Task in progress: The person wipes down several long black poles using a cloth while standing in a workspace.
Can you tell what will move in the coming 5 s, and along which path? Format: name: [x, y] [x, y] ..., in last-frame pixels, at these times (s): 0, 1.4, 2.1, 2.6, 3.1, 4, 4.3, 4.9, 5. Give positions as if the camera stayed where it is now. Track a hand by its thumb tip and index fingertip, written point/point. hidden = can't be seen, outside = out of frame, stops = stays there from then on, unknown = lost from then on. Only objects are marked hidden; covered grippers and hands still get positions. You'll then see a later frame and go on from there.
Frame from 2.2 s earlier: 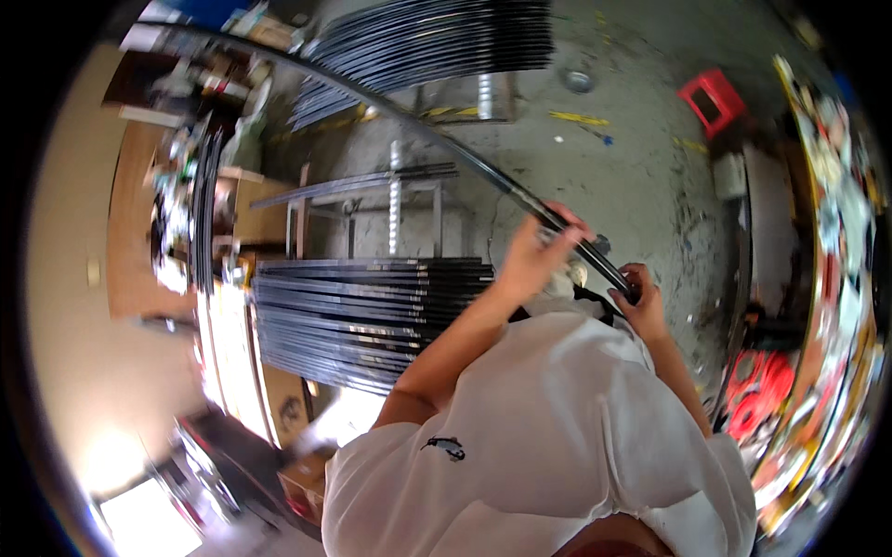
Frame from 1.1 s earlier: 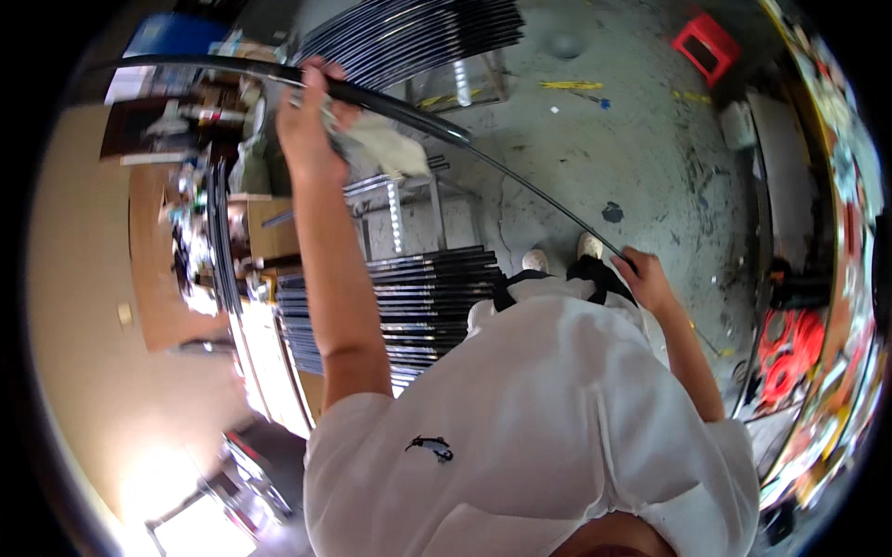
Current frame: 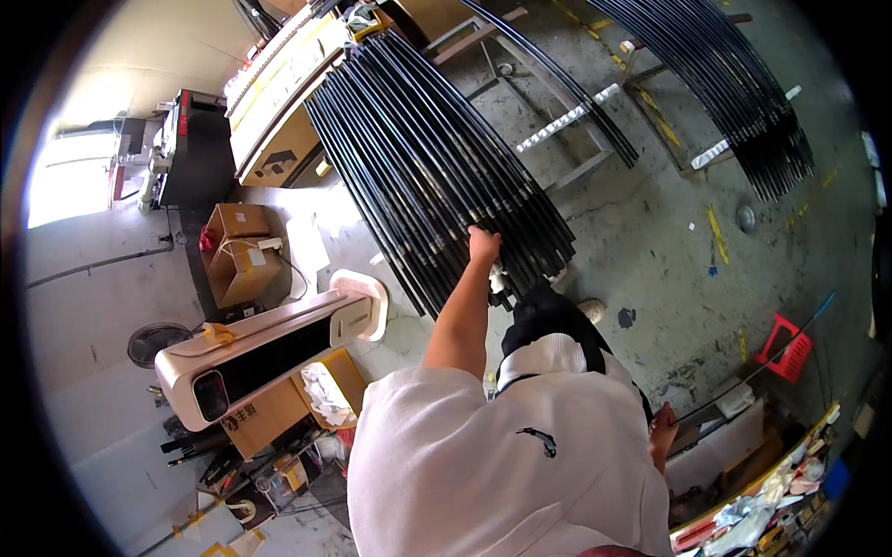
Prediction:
thin rod with blue tip: [711, 400] [725, 365] [742, 402] [711, 384] [705, 340] [711, 354] [719, 375] [722, 331] [718, 322]
stained white cloth: [496, 278] [688, 361] [703, 376] [772, 223] hidden [869, 312] [797, 364] [721, 308] [715, 300]
left hand: [496, 235]/[478, 229] [707, 354]/[714, 357] [698, 356]/[695, 346] [796, 198]/[787, 187] unknown
right hand: [668, 405]/[660, 424] [698, 369]/[701, 360] [728, 398]/[721, 397] [692, 402]/[674, 412] [681, 383]/[666, 395] [678, 401]/[666, 404] [705, 401]/[723, 385] [715, 324]/[729, 302] [710, 315]/[722, 295]

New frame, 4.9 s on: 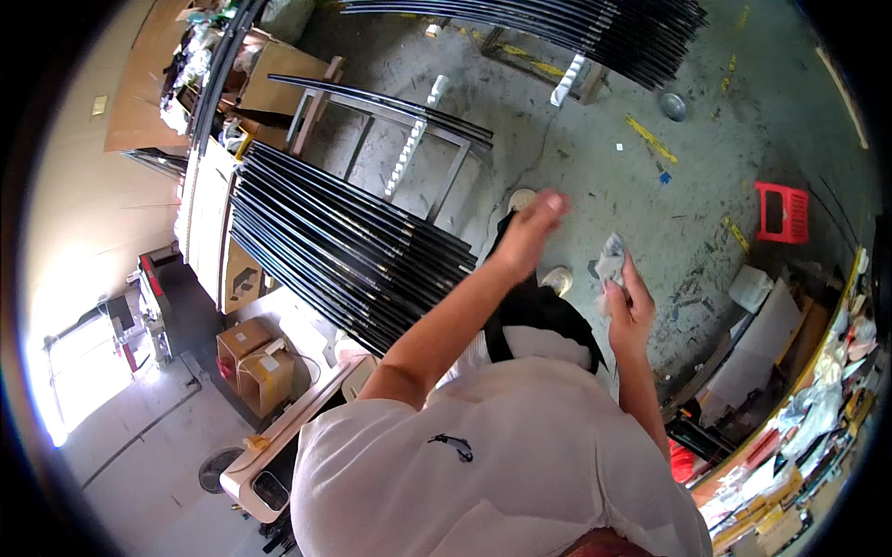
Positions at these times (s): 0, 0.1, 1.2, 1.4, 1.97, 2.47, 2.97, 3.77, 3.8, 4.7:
long glossy black pole: [383, 104] [383, 104] [369, 79] [437, 20] [454, 11] [239, 17] outside outside outside outside
thin rod with blue tip: [623, 290] [618, 279] [591, 304] [646, 434] [651, 506] [637, 446] [585, 383] [571, 297] [574, 292] [577, 311]
stained white cloth: [610, 265] [604, 257] [567, 287] [579, 317] [588, 393] hidden hidden hidden hidden hidden
left hand: [550, 204]/[561, 199] [510, 167]/[515, 174] [497, 188]/[493, 142] [582, 251]/[582, 181] [608, 388]/[628, 318] [304, 178]/[322, 97] [536, 228]/[596, 152] outside/[409, 5] outside/[431, 15] outside
right hand: [611, 286]/[618, 253] [604, 277]/[612, 246] [584, 301]/[579, 265] [598, 337]/[597, 303] [594, 403]/[610, 385] [565, 401]/[565, 377] [586, 413]/[567, 396] [611, 439]/[605, 443] [611, 439]/[605, 445] [615, 450]/[610, 451]

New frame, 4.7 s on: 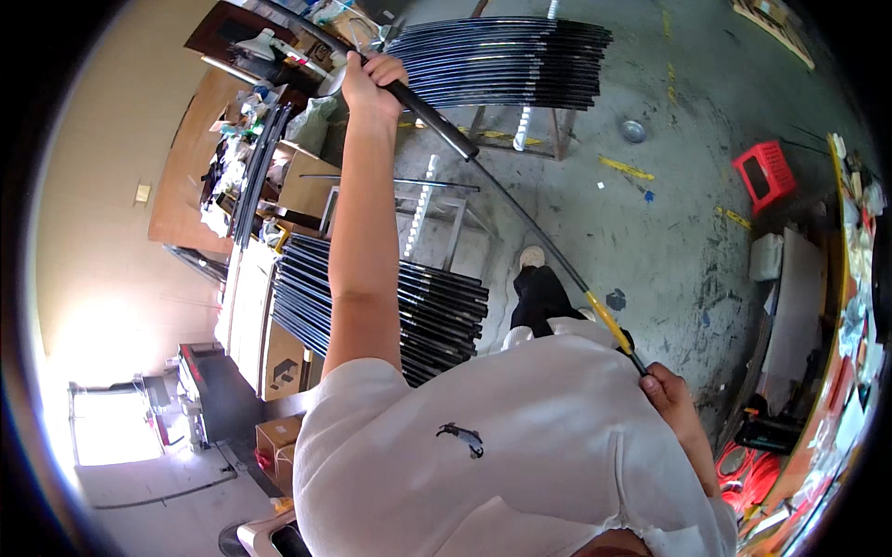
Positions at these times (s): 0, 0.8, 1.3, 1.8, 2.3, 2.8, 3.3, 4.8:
long glossy black pole: [343, 50] [386, 75] [447, 119] [462, 111] [455, 162] [598, 183] [556, 111] [186, 145]
thin rod with blue tip: [546, 244] [539, 260] [346, 76] [238, 2] [293, 48] hidden hidden [662, 300]
stained white cloth: hidden hidden hidden outside [242, 29] [174, 73] [570, 315] [253, 166]
left hand: [350, 49]/[367, 58] [384, 75]/[404, 92] [480, 158]/[511, 188] [396, 99]/[440, 87] [220, 38]/[237, 28] [161, 78]/[168, 70] [601, 279]/[596, 239] [217, 134]/[229, 132]
right hand: [645, 378]/[644, 389] [623, 377]/[619, 341] [608, 349]/[616, 301] [670, 354]/[683, 366] [681, 403]/[685, 415] [674, 406]/[678, 420] [634, 297]/[644, 302] [664, 340]/[671, 360]

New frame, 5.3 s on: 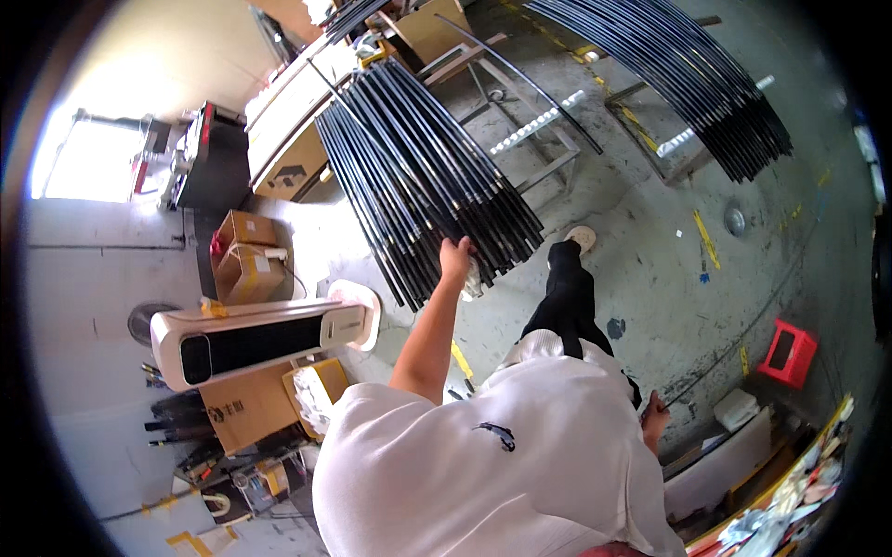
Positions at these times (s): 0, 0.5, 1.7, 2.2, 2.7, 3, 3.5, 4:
long glossy black pole: [404, 178] [413, 206] hidden hidden hidden hidden hidden hidden
long glossy black pole: [531, 81] [531, 81] [539, 77] [582, 44] [675, 72] [731, 93] [838, 229] [829, 136]
thin rod with blue tip: [690, 383] [707, 389] [691, 392] [684, 296] [726, 309] [754, 340] [759, 380] [765, 385]
stained white cloth: [472, 281] [468, 298] [590, 171] [622, 231] [705, 280] [730, 329] [734, 339] [742, 338]
left hand: [467, 237]/[462, 243] [466, 271]/[446, 265] [589, 149]/[585, 156] [631, 203]/[627, 201] [715, 219]/[711, 215] [698, 239]/[692, 226] [723, 340]/[706, 321] [746, 335]/[729, 310]
right hand: [655, 391]/[648, 410] [663, 396]/[662, 418] [641, 377]/[632, 387] [653, 309]/[643, 313] [703, 306]/[706, 298] [740, 335]/[727, 329] [728, 372]/[729, 379] [740, 369]/[746, 371]

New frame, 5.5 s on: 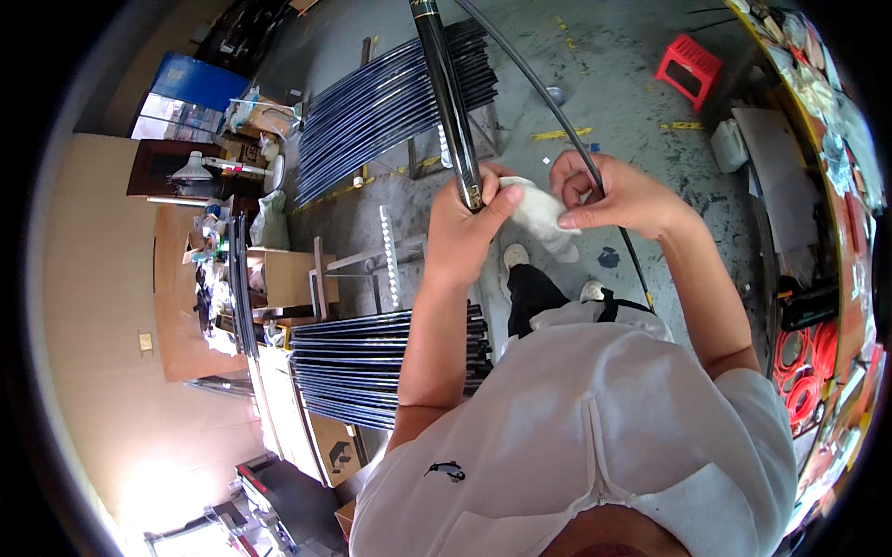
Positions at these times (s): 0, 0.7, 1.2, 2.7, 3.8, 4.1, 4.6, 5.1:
long glossy black pole: [426, 21] [206, 97] [177, 48] [180, 15] [407, 6] outside [438, 3] [378, 17]
thin rod with blue tip: [591, 167] [588, 140] [549, 245] [611, 265] [654, 153] [651, 131] [655, 129] [652, 146]
stained white cloth: [541, 216] [413, 159] [341, 109] [318, 50] [575, 207] [593, 222] [583, 199] [534, 223]
left hand: [521, 190]/[487, 202] [377, 113]/[351, 142] [320, 53]/[298, 81] outside/[266, 29] [550, 181]/[522, 192] [591, 238]/[546, 225] [581, 249]/[540, 232] [545, 204]/[505, 207]
right hand: [564, 222]/[565, 207] [586, 162]/[603, 216] [589, 290]/[603, 330] [625, 315]/[625, 341] [594, 211]/[598, 205] [599, 191]/[600, 191] [601, 197]/[596, 175] [639, 176]/[611, 203]

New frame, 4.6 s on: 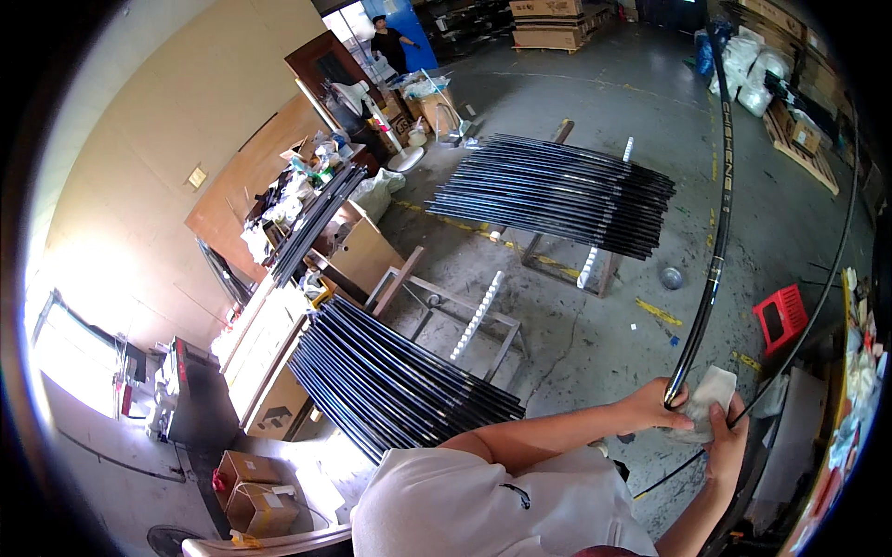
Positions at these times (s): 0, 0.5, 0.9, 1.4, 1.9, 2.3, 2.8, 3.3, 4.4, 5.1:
long glossy black pole: [725, 209] [690, 181] [683, 121] [733, 109] [780, 152] [867, 206] [864, 347] [692, 197] [469, 184] [482, 193]
thin rod with blue tip: [769, 382] [765, 393] [698, 452] [661, 470] [669, 468] [690, 460] [736, 450] [707, 447] [609, 452] [583, 431]
stained white cloth: [707, 400] [677, 399] [699, 306] [745, 273] [779, 280] [807, 320] [768, 406] [731, 389] [577, 398] [553, 385]
left hand: [688, 430]/[668, 404] [692, 391]/[665, 376] [713, 285]/[688, 281] [760, 235]/[733, 229] [787, 275]/[764, 262] [794, 332]/[771, 308] [771, 406]/[757, 393] [714, 429]/[692, 421] [570, 285]/[573, 296] [538, 285]/[540, 298]
right hand: [717, 405]/[719, 388] [751, 407]/[720, 412] [679, 483]/[659, 503] [628, 517]/[614, 532] [632, 513]/[617, 528] [641, 503]/[628, 514] [730, 448]/[760, 436] [701, 432]/[731, 416] [597, 435]/[599, 415] [569, 425]/[568, 400]

